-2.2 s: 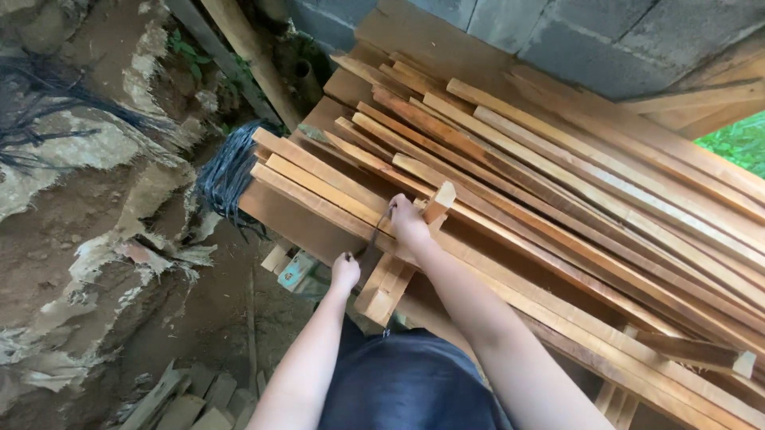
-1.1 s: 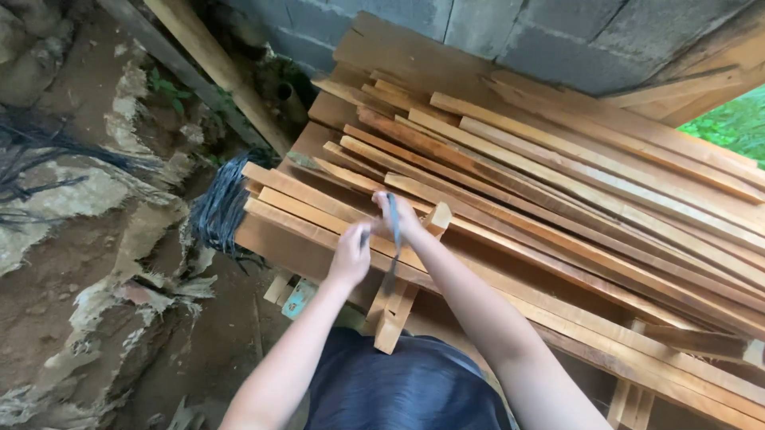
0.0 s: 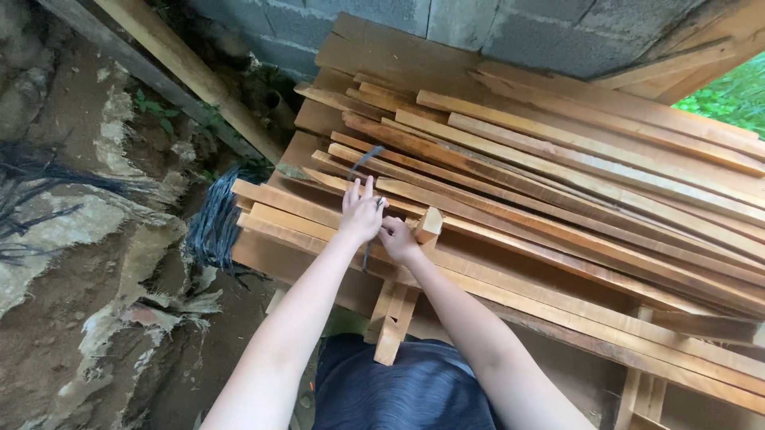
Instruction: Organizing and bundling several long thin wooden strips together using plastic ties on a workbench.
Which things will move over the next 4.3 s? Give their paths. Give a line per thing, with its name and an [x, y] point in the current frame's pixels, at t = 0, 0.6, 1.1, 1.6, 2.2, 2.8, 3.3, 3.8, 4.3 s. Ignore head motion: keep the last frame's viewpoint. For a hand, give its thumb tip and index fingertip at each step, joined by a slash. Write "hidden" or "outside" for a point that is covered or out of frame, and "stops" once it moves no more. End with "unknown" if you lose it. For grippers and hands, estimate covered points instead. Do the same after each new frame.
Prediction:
dark plastic tie: [368, 221] [369, 225] [370, 225] [368, 227] [375, 233] stops
left hand: [383, 204]/[386, 208] [391, 203]/[373, 189] [375, 221]/[373, 230] [377, 227]/[374, 230] [386, 239]/[383, 236] [380, 235]/[379, 233] [380, 234]/[379, 240] [372, 224]/[373, 233] [367, 223]/[370, 227]
right hand: [376, 229]/[373, 229] [376, 232]/[374, 240] [380, 220]/[376, 230] [378, 222]/[386, 219] [389, 241]/[383, 241] [389, 246]/[383, 245] [390, 248]/[384, 252] [381, 244]/[377, 238] [381, 242]/[373, 233]

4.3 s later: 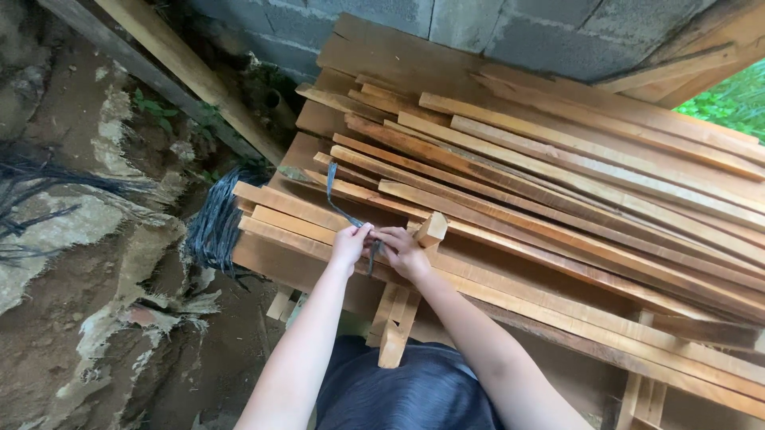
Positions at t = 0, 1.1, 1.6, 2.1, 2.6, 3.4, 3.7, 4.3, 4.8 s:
dark plastic tie: [372, 235] [376, 246] [374, 238] [372, 252] [378, 224] [385, 235] [385, 227] [371, 238] [374, 223]
left hand: [368, 224]/[371, 228] [382, 250]/[391, 252] [377, 239]/[385, 254] [375, 254]/[369, 241] [379, 233]/[380, 242] [377, 246]/[381, 259] [376, 239]/[379, 255] [373, 240]/[370, 242] [375, 228]/[374, 232]
right hand: [382, 243]/[374, 234] [391, 218]/[394, 224] [391, 216]/[392, 225] [384, 218]/[378, 226] [379, 223]/[376, 228] [384, 222]/[387, 228] [391, 218]/[388, 223] [376, 227]/[377, 235] [377, 223]/[378, 234]

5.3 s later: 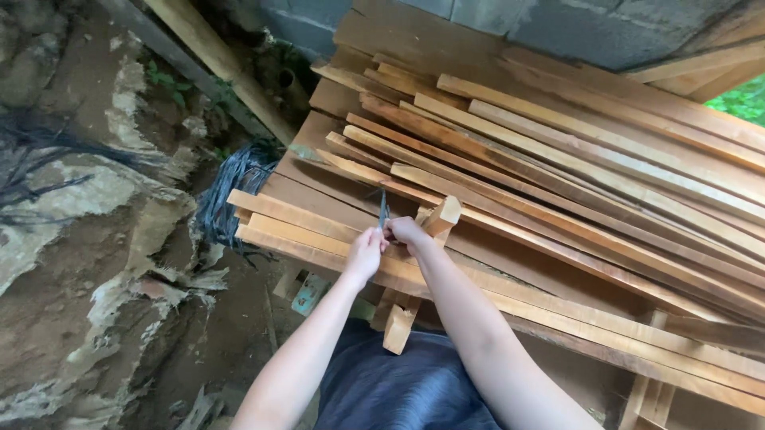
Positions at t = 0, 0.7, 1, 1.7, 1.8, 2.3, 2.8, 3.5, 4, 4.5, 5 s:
dark plastic tie: [384, 225] [382, 242] [379, 251] [379, 236] [380, 233] [386, 237] [385, 241] [374, 238] [365, 238] [369, 237] [374, 233]
left hand: [378, 231]/[385, 247] [378, 250]/[385, 263] [382, 260]/[366, 239] [381, 243]/[383, 255] [383, 244]/[381, 256] [387, 258]/[384, 261] [386, 260]/[385, 261] [375, 251]/[376, 263] [365, 245]/[371, 256] [369, 207]/[369, 212] [366, 227]/[370, 224]
right hand: [387, 219]/[383, 228] [385, 223]/[383, 230] [388, 217]/[384, 227] [388, 222]/[382, 229] [388, 224]/[383, 229] [384, 229]/[384, 232] [378, 225]/[385, 229] [381, 215]/[378, 223] [377, 217]/[376, 222] [369, 219]/[373, 227] [369, 217]/[372, 224]

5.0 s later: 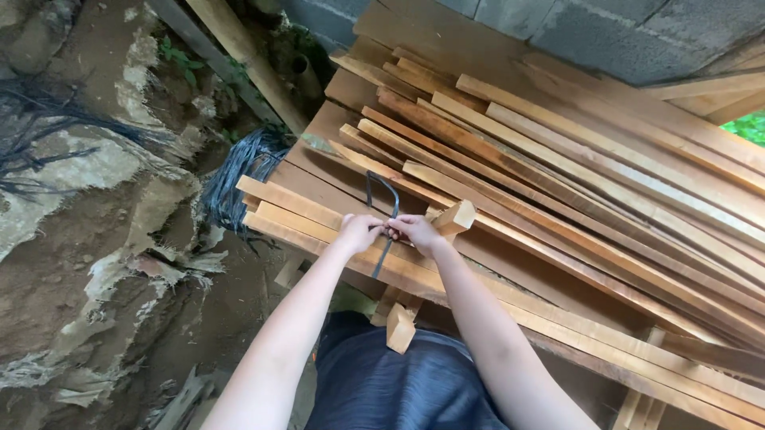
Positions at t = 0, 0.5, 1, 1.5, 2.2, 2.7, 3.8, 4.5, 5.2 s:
left hand: [382, 230]/[385, 227] [388, 231]/[387, 230] [383, 228]/[386, 229] [386, 229]/[386, 229] [387, 207]/[375, 207] [394, 207]/[384, 210] [395, 229]/[392, 231] [390, 226]/[395, 228] [395, 231]/[392, 234]
right hand: [386, 221]/[389, 228] [388, 223]/[393, 231] [390, 230]/[385, 224] [387, 240]/[393, 240] [392, 254]/[405, 262] [397, 256]/[408, 261] [403, 200]/[396, 208] [403, 198]/[398, 205] [397, 208]/[392, 217]

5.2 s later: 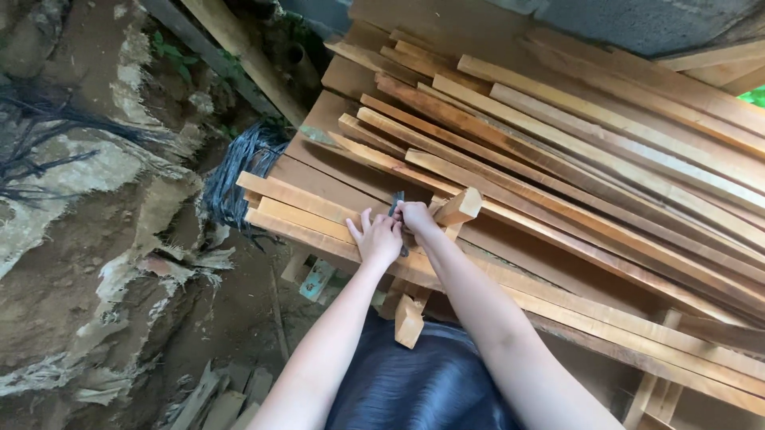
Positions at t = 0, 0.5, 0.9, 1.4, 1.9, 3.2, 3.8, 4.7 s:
bundle of long wooden strips: [519, 297] [519, 297] [516, 295] [518, 295] [507, 288] [484, 262] [484, 262] [511, 303]
dark plastic tie: hidden hidden hidden hidden hidden [235, 193] [254, 196] [429, 207]
left hand: [399, 223]/[395, 227] [374, 216]/[351, 205] [366, 234]/[349, 265] [387, 235]/[376, 260] [384, 236]/[370, 261] [230, 197]/[229, 197] [255, 205]/[254, 207] [307, 210]/[284, 197]
right hand: [400, 200]/[394, 209] [395, 198]/[394, 206] [365, 231]/[387, 233] [359, 230]/[385, 228] [359, 225]/[379, 220] [229, 195]/[247, 189] [244, 180]/[254, 165] [422, 201]/[425, 195]

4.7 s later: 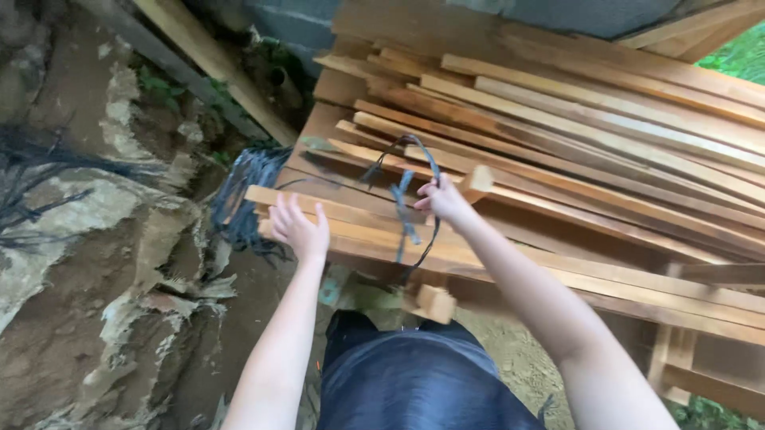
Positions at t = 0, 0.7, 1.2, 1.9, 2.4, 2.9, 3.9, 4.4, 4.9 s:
bundle of long wooden strips: [526, 269] [554, 273] [548, 282] [562, 289] [568, 296] [570, 295] [554, 292] [534, 288] [534, 288]
dark plastic tie: [435, 191] [494, 226] [573, 270] [643, 309] [661, 317] [669, 320] [657, 324] [688, 342] [625, 349]
left hand: [318, 205]/[295, 193] [421, 242]/[400, 218] [470, 252]/[468, 246] [642, 303]/[616, 281] [645, 305]/[616, 287] [648, 316]/[624, 287] [594, 336]/[622, 287] stops
right hand: [427, 186]/[430, 181] [493, 244]/[485, 252] [562, 274]/[549, 276] [641, 323]/[618, 341] [648, 310]/[615, 317] [651, 313]/[621, 320] [630, 335]/[611, 349] [678, 370]/[669, 353] [626, 399]/[614, 400]

